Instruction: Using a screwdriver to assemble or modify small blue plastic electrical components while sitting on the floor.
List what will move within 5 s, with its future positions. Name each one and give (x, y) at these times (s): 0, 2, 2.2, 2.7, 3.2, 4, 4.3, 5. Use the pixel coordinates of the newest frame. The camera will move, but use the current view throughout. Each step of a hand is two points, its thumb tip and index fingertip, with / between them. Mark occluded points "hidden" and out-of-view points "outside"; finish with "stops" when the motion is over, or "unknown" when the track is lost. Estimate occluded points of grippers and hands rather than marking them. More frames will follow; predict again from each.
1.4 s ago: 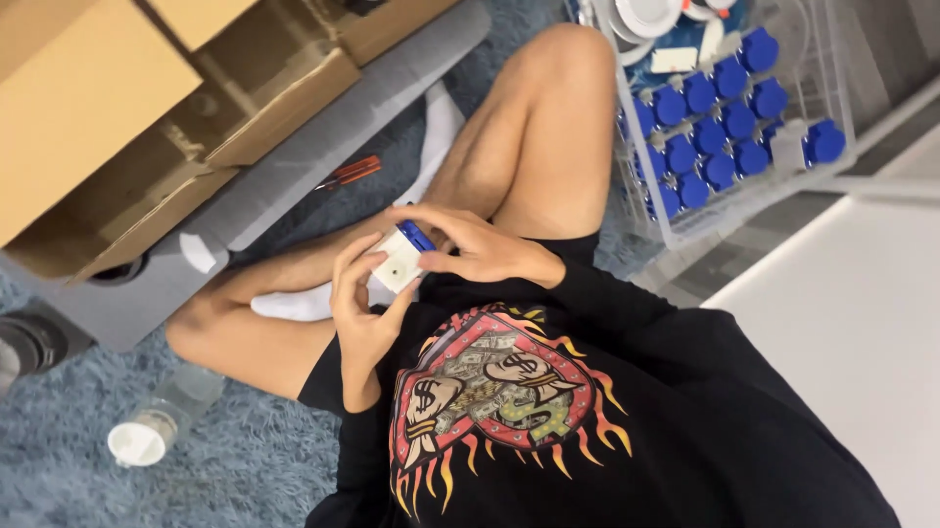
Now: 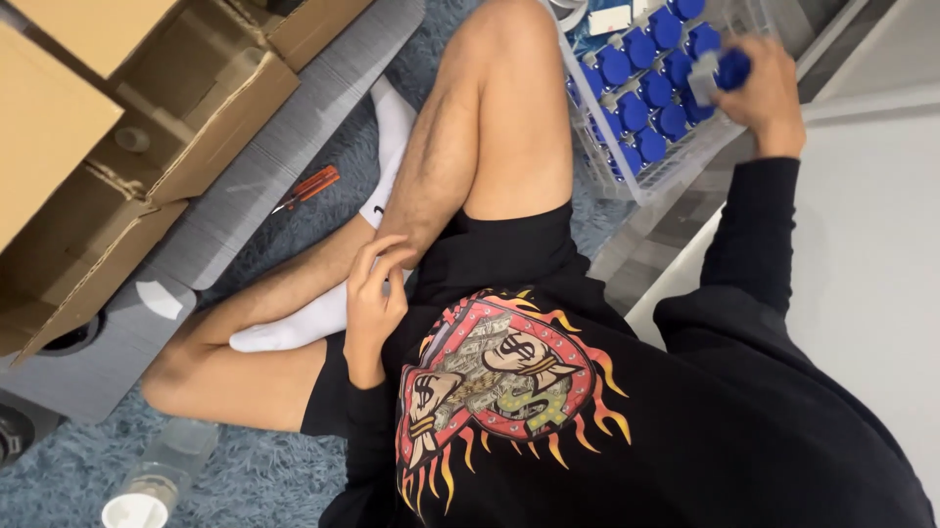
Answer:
assembled blue and white socket box: (720, 75) (718, 99) stops
blue lidded socket with black terminal back: hidden outside (188, 313) (223, 257) (234, 235) (170, 260) stops
black rubber gasket: hidden hidden hidden hidden outside (265, 273) (251, 282) (205, 246)
left hand: (398, 268)/(411, 253) outside (254, 310)/(163, 301) (264, 253)/(224, 242) (276, 233)/(241, 244) (241, 297)/(202, 290) (209, 309)/(212, 308) (203, 272)/(200, 264)
right hand: (724, 96)/(722, 36) outside outside outside outside (288, 243)/(275, 228) (273, 264)/(256, 248) (227, 225)/(231, 232)

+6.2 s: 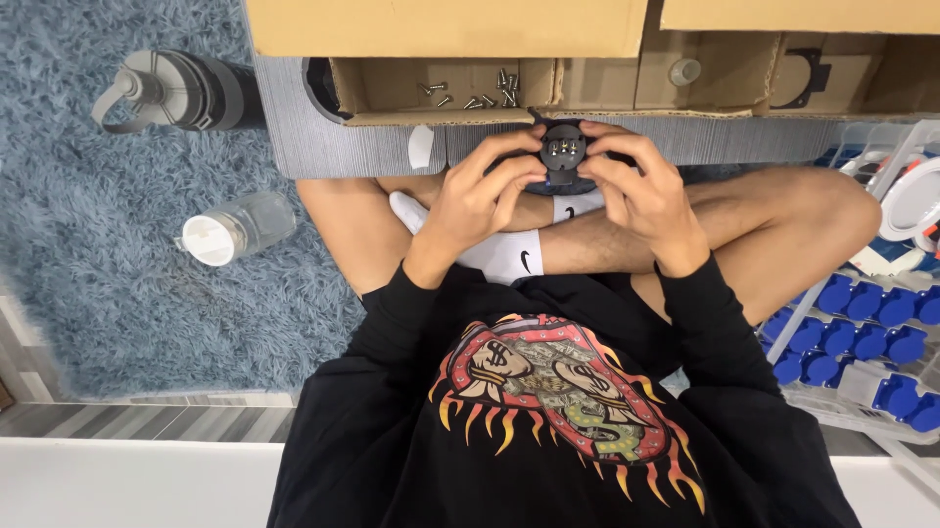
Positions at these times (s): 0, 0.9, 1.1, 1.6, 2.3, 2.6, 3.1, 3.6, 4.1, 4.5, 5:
blue lidded socket with black terminal back: (562, 153) (575, 189) (580, 213) (555, 229) (513, 220) (519, 225) (510, 238) (537, 273) (554, 262) (536, 268) (525, 243)
black rubber gasket: (562, 161) (573, 193) (578, 215) (552, 228) (513, 218) (520, 221) (512, 232) hidden hidden hidden hidden
white plastic socket housing: outside outside outside outside outside outside (661, 260) (574, 246) (566, 255) (537, 252) (529, 234)
left hand: (540, 168)/(545, 165) (571, 211)/(550, 162) (575, 229)/(559, 185) (529, 208)/(539, 196) (486, 201)/(488, 206) (505, 246)/(498, 204) (510, 259)/(495, 197) (556, 289)/(536, 232) (573, 285)/(564, 231) (563, 284)/(551, 201) (550, 259)/(540, 200)
right hand: (584, 162)/(578, 160) (603, 167)/(600, 155) (604, 186)/(606, 177) (621, 211)/(625, 199) outside outside (606, 289)/(649, 206) (563, 257)/(568, 208) (551, 258)/(557, 221) (539, 273)/(537, 234) (614, 79)/(599, 85)

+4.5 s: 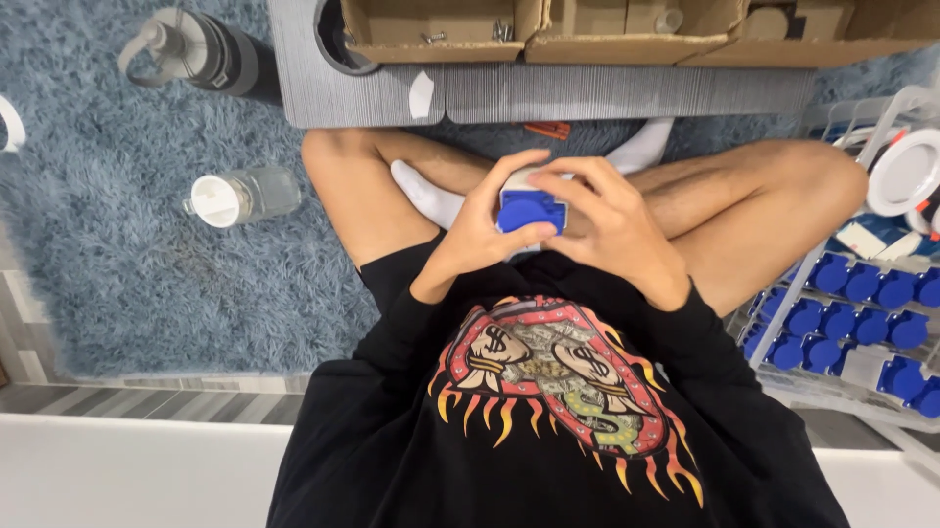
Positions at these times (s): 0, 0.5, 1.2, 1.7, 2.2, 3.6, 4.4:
blue lidded socket with black terminal back: (530, 213) (520, 198) (518, 204) (520, 214) (503, 208) (567, 247) (547, 103)
white plastic socket housing: (530, 191) (524, 184) (525, 192) (526, 198) (512, 193) (567, 218) (533, 110)
left hand: (557, 236)/(545, 155) (545, 218)/(535, 161) (544, 222)/(534, 171) (547, 227)/(536, 175) (530, 212)/(519, 164) (582, 272)/(587, 202) (568, 136)/(536, 58)
right hand: (534, 225)/(531, 177) (602, 5)/(590, 29) outside/(598, 46) outside/(592, 31) (588, 177)/(593, 157) (595, 172)/(564, 208) (555, 144)/(558, 134)

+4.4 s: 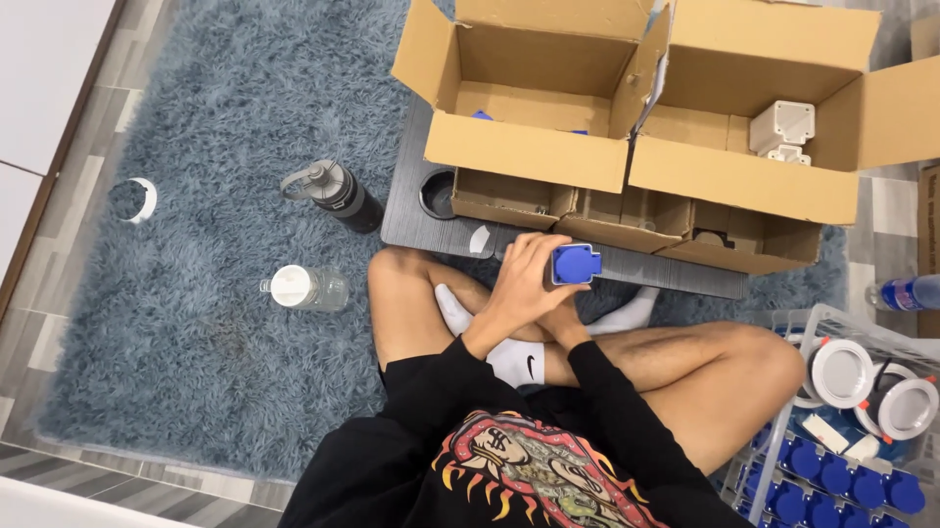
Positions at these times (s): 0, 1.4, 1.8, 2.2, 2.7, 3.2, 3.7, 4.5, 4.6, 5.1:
blue lidded socket with black terminal back: (576, 264) (590, 247) (592, 252) (597, 256) (590, 244) (583, 232) stops
white plastic socket housing: (566, 267) (569, 246) (568, 244) (568, 242) (568, 240) (574, 241) stops
orange-handled screwdriver: hidden (616, 191) (567, 156) (568, 142) (633, 171) (684, 232) (723, 280) (706, 294) (706, 294) (765, 240)
small silver screw: hidden hidden hidden hidden (547, 183) (540, 197) (549, 230) (548, 244) (547, 250) (604, 246)
left hand: (587, 289)/(571, 237) (586, 275)/(580, 233) (584, 271)/(581, 235) (584, 269)/(584, 239) (590, 278)/(577, 230) (543, 209)/(539, 183) (538, 242)/(534, 229) (540, 251)/(532, 238) (541, 255)/(534, 245) (585, 274)/(571, 231)
right hand: (575, 302)/(578, 296) (698, 228)/(736, 213) (618, 207)/(654, 187) (630, 220)/(666, 189) (718, 224)/(717, 216) (755, 258)/(786, 253) (795, 295)/(820, 285) (730, 314)/(787, 295) (728, 310)/(779, 290) (796, 240)/(897, 216)

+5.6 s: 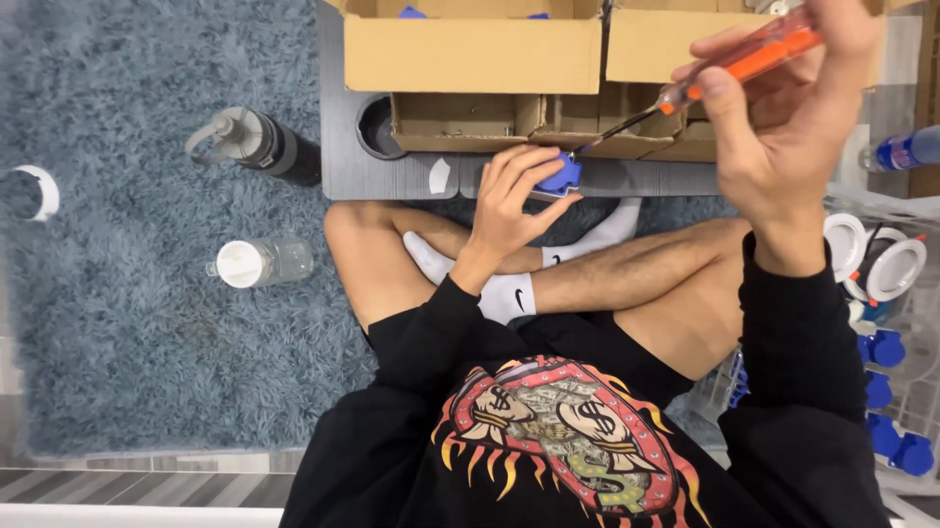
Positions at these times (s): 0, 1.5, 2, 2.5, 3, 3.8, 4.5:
orange-handled screwdriver: (712, 79) (635, 59) (636, 93) (633, 80) (627, 96) (618, 93) (614, 96)
small silver screw: (573, 154) (562, 167) (561, 171) (564, 162) hidden hidden hidden
right hand: (707, 66)/outside (618, 63)/outside (658, 115)/outside (589, 62)/outside (607, 104)/(637, 3) (596, 87)/outside (598, 96)/outside

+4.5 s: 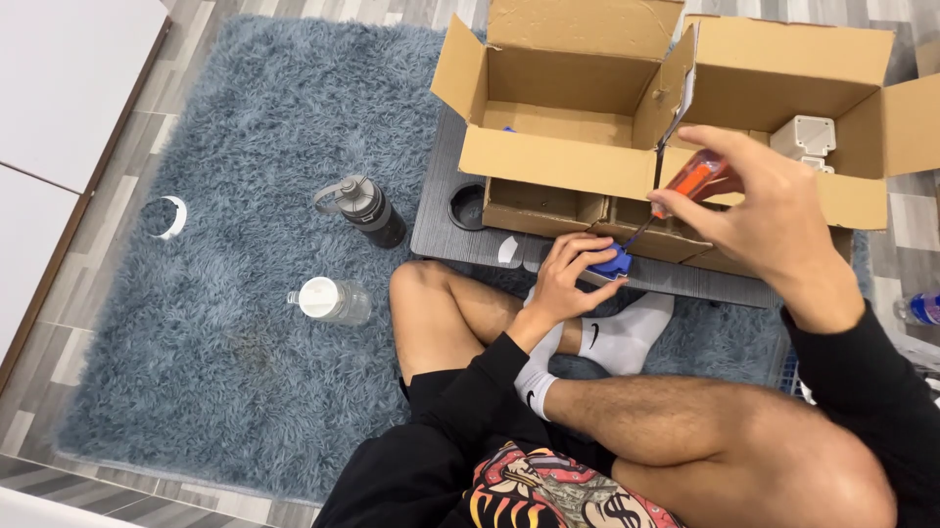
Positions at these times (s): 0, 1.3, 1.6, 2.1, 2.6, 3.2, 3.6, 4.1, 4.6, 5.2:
orange-handled screwdriver: (677, 192) (676, 201) (677, 202) (669, 181) (611, 205) (630, 206) (650, 197) (707, 189) (710, 189) (732, 196)
small silver screw: hidden hidden hidden hidden hidden hidden (563, 216) (570, 198) (568, 199) (578, 206)
left hand: (621, 278)/(613, 254) (621, 279)/(614, 256) (622, 279)/(613, 257) (623, 282)/(616, 257) (626, 283)/(620, 257) (626, 288)/(619, 262) (624, 288)/(619, 261) (574, 220)/(563, 188) (562, 210)/(566, 195) (559, 213)/(562, 205)
right hand: (665, 192)/(685, 129) (681, 217)/(676, 147) (666, 210)/(689, 149) (674, 185)/(718, 151) (610, 211)/(633, 189) (629, 214)/(650, 174) (650, 201)/(677, 159) (716, 190)/(768, 156) (725, 187)/(781, 155) (753, 191)/(815, 157)

